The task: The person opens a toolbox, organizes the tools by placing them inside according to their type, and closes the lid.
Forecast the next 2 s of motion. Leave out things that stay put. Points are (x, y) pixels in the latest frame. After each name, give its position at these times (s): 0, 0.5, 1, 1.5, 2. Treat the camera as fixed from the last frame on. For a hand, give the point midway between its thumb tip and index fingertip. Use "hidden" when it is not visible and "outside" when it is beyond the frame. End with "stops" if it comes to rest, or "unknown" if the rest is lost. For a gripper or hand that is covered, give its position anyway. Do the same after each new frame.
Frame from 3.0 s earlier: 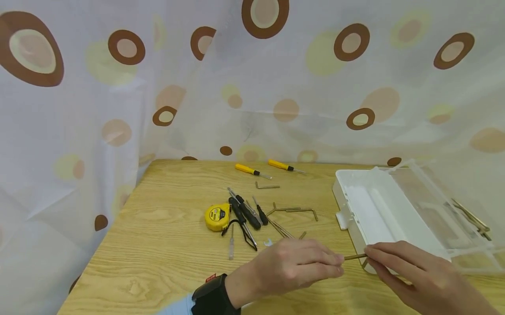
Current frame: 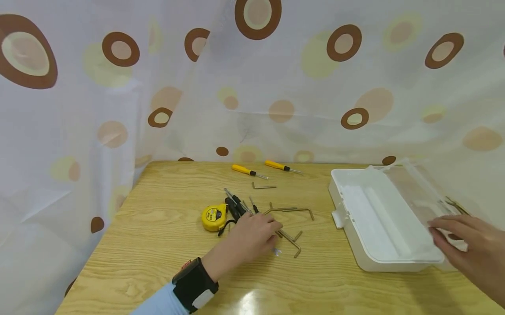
brass hex key: (269, 221) (271, 222) (276, 240) (278, 247) (289, 232)
left hand: (284, 230) (281, 229) (284, 239) (287, 236) (294, 232)
right hand: (428, 228) (359, 268) (360, 271) (356, 270) (344, 252)

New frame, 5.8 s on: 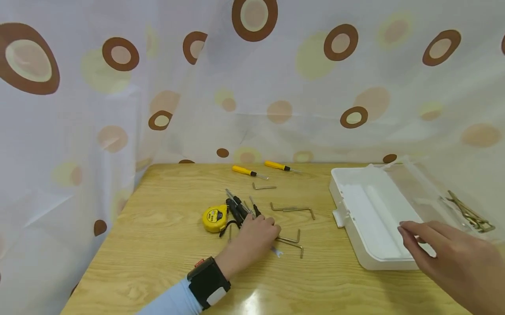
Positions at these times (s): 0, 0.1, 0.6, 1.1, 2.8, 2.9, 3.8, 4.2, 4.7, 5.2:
brass hex key: (288, 240) (288, 241) (284, 240) (312, 254) (456, 193) (454, 198) (460, 212) hidden hidden hidden
left hand: (279, 235) (279, 236) (273, 241) (291, 253) (245, 270) (245, 271) (266, 262) (293, 241) (282, 247) (282, 253)

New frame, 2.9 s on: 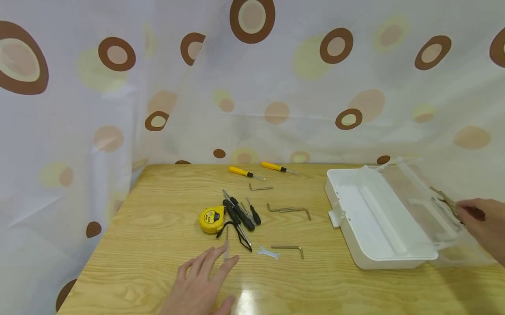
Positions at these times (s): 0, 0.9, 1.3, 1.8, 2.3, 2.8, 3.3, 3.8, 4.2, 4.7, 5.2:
brass hex key: (446, 198) (452, 210) hidden hidden hidden hidden hidden hidden hidden hidden hidden
brass hex key: (289, 248) (289, 248) (289, 248) (289, 246) (291, 254) (292, 253) (318, 261) (319, 272) (321, 268) (387, 200) (453, 191)
left hand: (243, 272) (264, 262) (290, 241) (280, 247) (280, 253) (282, 255) (303, 261) (308, 271) (311, 269) (273, 262) (269, 261)
right hand: (457, 205) (439, 202) (350, 241) (336, 253) (336, 253) (334, 254) (332, 264) (336, 277) (340, 274) (406, 209) (463, 196)

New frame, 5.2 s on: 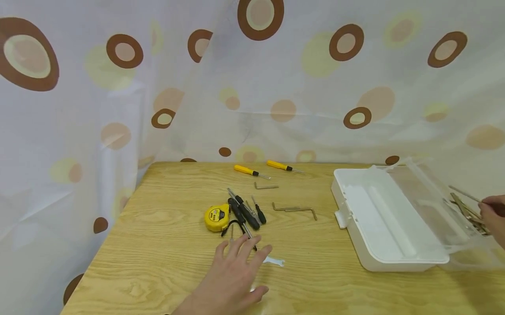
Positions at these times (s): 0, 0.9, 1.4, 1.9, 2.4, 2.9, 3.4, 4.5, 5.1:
brass hex key: (466, 194) (462, 206) (460, 205) hidden hidden hidden hidden hidden hidden
brass hex key: (284, 208) (286, 208) (292, 218) (291, 220) (324, 236) (340, 260) (348, 255) (459, 193) (459, 200)
left hand: (275, 262) (285, 215) (285, 222) (282, 223) (311, 233) (334, 257) (337, 259) (241, 248) (248, 252)
right hand: (476, 199) (467, 207) (457, 205) unknown

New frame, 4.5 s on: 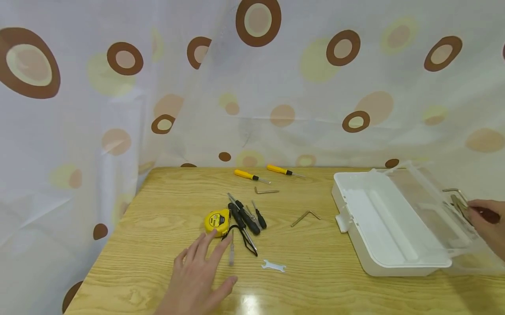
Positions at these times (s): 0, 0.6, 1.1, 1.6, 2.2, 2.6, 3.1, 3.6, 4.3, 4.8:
brass hex key: (460, 195) (460, 202) (461, 208) (464, 208) hidden hidden hidden hidden hidden hidden
brass hex key: (302, 217) (302, 217) (302, 217) (302, 217) (304, 215) (289, 246) (288, 252) (320, 263) (328, 284) (365, 241)

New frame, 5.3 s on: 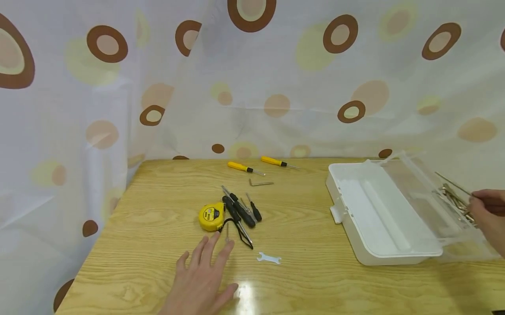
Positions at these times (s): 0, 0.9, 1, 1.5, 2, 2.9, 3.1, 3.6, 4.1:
brass hex key: (455, 185) (464, 203) (465, 204) hidden hidden hidden hidden hidden hidden
small brass hex key: (260, 184) (260, 184) (260, 184) (262, 184) (263, 184) (294, 245) (293, 246) (326, 273) (335, 293)
left hand: (241, 258) (268, 218) (267, 210) (270, 201) (269, 193) (284, 245) (283, 245) (311, 269) (325, 282)
right hand: (467, 194) (471, 207) (480, 207) (468, 219) (454, 217) (437, 222) (423, 231) (367, 276) (350, 295)

